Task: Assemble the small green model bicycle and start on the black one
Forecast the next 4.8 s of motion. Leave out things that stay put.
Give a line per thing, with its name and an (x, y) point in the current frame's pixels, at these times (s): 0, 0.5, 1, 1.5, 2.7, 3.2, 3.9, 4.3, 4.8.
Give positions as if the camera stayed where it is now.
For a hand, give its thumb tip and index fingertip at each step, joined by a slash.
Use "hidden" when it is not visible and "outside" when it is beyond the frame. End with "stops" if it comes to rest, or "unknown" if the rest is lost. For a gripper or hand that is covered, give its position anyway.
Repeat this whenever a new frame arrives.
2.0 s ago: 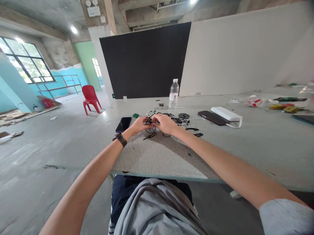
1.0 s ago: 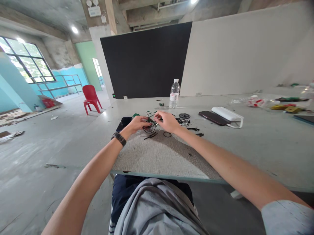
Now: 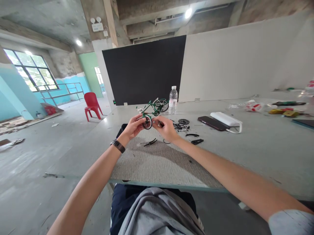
green model bicycle: (154, 112) (155, 112) (155, 112) (155, 113) (150, 123) (150, 126) stops
left hand: (146, 118)/(145, 116) (147, 119)/(147, 116) (148, 119)/(148, 115) (148, 120)/(148, 117) (150, 125)/(146, 124) (148, 127)/(145, 126) (148, 127)/(144, 127) stops
right hand: (150, 123)/(151, 123) (151, 120)/(151, 121) (153, 121)/(152, 121) (154, 122)/(151, 122) (149, 129)/(152, 132) (160, 125)/(160, 130) (169, 142)/(172, 140) (173, 144)/(176, 143) (166, 140)/(169, 139)

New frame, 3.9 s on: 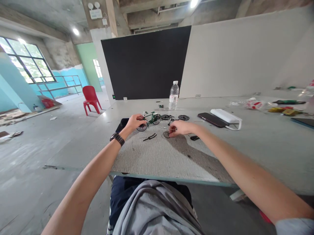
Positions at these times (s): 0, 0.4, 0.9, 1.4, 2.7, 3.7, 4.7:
right hand: (168, 137)/(172, 135) (172, 139)/(176, 138) (166, 135)/(169, 135) (143, 138)/(147, 138) (147, 138)/(148, 140) (145, 127)/(145, 128) (145, 127)/(147, 126)

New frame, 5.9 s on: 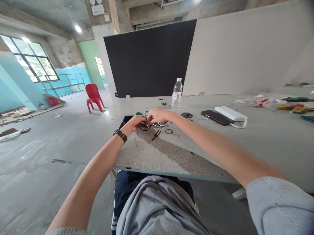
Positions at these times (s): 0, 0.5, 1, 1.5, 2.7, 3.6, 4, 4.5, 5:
green model bicycle: (151, 122) (151, 121) (151, 121) (151, 121) (150, 122) (149, 120) (154, 119) (155, 116) (155, 114)
right hand: (149, 125)/(149, 126) (149, 123)/(148, 125) (148, 124)/(148, 124) (149, 122)/(149, 124) (149, 124)/(149, 125) (149, 122)/(149, 121) (161, 114)/(163, 113) (160, 115)/(163, 115) (160, 113)/(162, 111)

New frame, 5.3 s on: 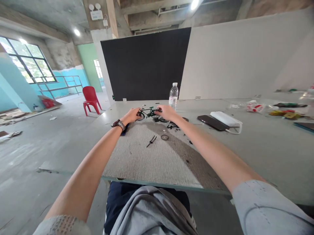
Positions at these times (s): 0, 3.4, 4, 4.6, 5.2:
left hand: (142, 118)/(142, 114) (142, 116)/(145, 108) (141, 114)/(140, 114) stops

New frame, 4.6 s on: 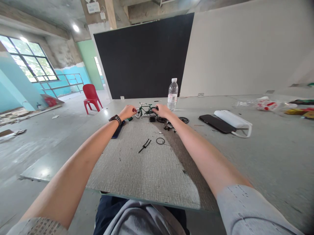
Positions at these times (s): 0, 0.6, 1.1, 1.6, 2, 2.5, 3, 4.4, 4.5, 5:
right hand: (152, 110)/(154, 109) (152, 109)/(155, 109) (152, 109)/(155, 109) (152, 109)/(155, 108) (152, 107)/(154, 106) (153, 106)/(155, 104) (153, 106)/(156, 104) (153, 108)/(156, 107) (153, 108)/(157, 107) (156, 115)/(158, 113)

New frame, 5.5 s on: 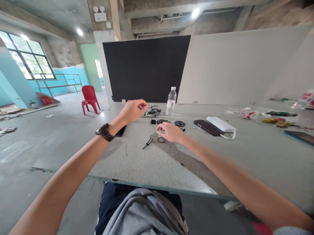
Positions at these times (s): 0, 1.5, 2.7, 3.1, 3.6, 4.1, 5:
black model bicycle frame: hidden (170, 128) (155, 125) (154, 125) (152, 125) (156, 125) (157, 123)
left hand: (147, 108)/(148, 110) (151, 131)/(153, 132) (157, 124)/(152, 128) (155, 124)/(151, 128) (156, 128)/(155, 127) (157, 132)/(158, 128) (157, 130)/(156, 129)
right hand: (157, 132)/(158, 132) (176, 129)/(173, 128) (155, 125)/(153, 124) (153, 129)/(150, 126) (159, 123)/(157, 121) (159, 123)/(159, 127) (162, 120)/(162, 126)

